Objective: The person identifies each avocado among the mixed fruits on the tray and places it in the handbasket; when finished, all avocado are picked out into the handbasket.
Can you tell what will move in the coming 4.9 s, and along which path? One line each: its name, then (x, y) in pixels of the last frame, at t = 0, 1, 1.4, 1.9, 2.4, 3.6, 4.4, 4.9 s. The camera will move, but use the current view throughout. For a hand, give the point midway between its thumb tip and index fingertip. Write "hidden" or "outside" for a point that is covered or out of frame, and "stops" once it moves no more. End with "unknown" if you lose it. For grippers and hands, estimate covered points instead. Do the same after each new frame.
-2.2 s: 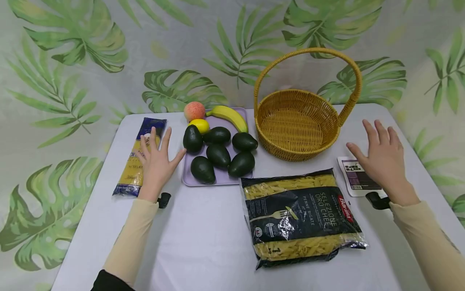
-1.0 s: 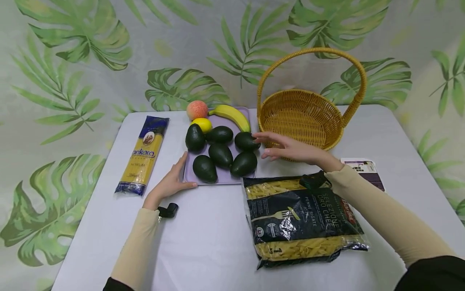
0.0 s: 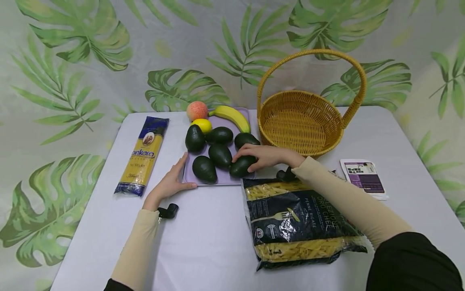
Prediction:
dark green avocado: (243, 166) (277, 125) (284, 108) (284, 111) stops
dark green avocado: (246, 141) (246, 141) (246, 141) (246, 141) (246, 141) (246, 141) (243, 157) (243, 156)
right hand: (244, 166) (279, 125) (285, 107) (284, 110) (284, 111) (263, 137) (243, 153) (241, 154)

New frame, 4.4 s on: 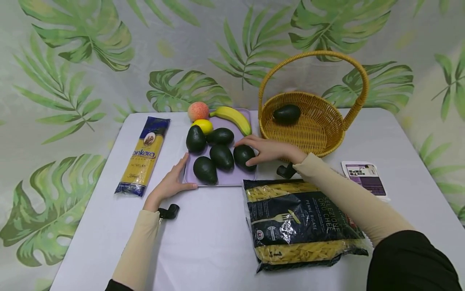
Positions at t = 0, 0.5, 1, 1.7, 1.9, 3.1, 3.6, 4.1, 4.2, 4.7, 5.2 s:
dark green avocado: (244, 158) (244, 157) (250, 148) (294, 118) (302, 114) (311, 116) stops
right hand: (243, 154) (242, 155) (250, 144) (298, 111) (304, 107) (310, 111) (308, 106) (274, 128) (266, 134) (233, 153) (221, 158)

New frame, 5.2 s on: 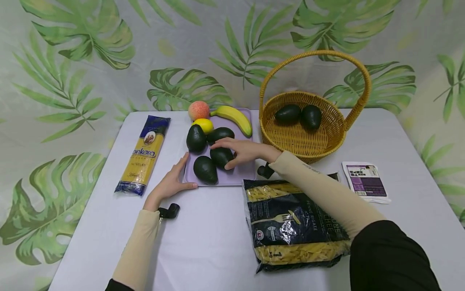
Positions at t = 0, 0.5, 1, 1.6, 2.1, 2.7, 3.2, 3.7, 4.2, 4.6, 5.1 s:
dark green avocado: (222, 157) (222, 157) (234, 153) (259, 136) (287, 117) (283, 120) (276, 123) stops
right hand: (221, 157) (221, 159) (233, 154) (262, 133) (289, 114) (282, 116) (276, 120) (279, 119) (257, 135) (221, 159) (206, 166)

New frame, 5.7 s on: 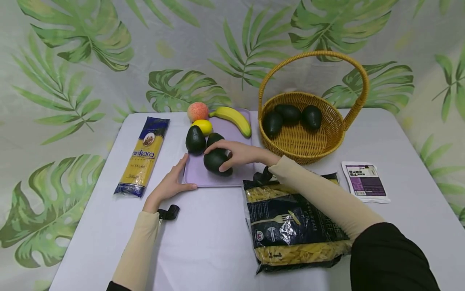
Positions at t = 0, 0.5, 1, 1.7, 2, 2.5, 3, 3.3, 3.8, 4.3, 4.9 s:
dark green avocado: (217, 162) (247, 141) (286, 119) (295, 126) (293, 129) (292, 133) stops
right hand: (215, 161) (249, 136) (289, 113) (294, 122) (293, 125) (295, 121) (279, 121) (254, 131) (227, 136) (218, 140) (215, 142)

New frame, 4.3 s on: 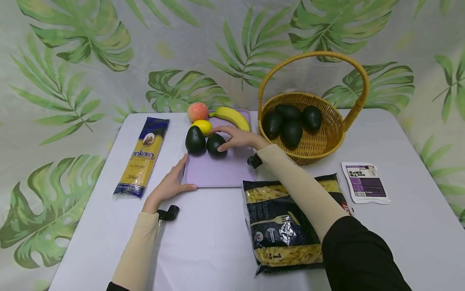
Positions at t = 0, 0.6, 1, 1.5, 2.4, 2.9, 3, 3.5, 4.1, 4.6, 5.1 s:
dark green avocado: (217, 145) (217, 145) (232, 133) (280, 126) (315, 135) stops
right hand: (217, 141) (214, 143) (231, 131) (280, 123) (314, 132) (312, 133) (313, 132) (305, 123) (250, 131) (217, 135) (200, 141)

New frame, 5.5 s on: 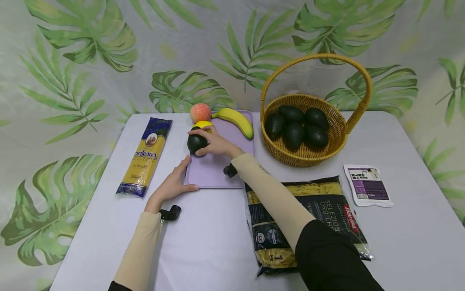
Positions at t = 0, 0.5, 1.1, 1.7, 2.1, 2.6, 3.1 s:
dark green avocado: (197, 143) (199, 141) (233, 130) (299, 133) (314, 134) (313, 143) (305, 150)
right hand: (197, 143) (198, 140) (235, 127) (303, 125) (315, 129) (313, 139) (313, 141)

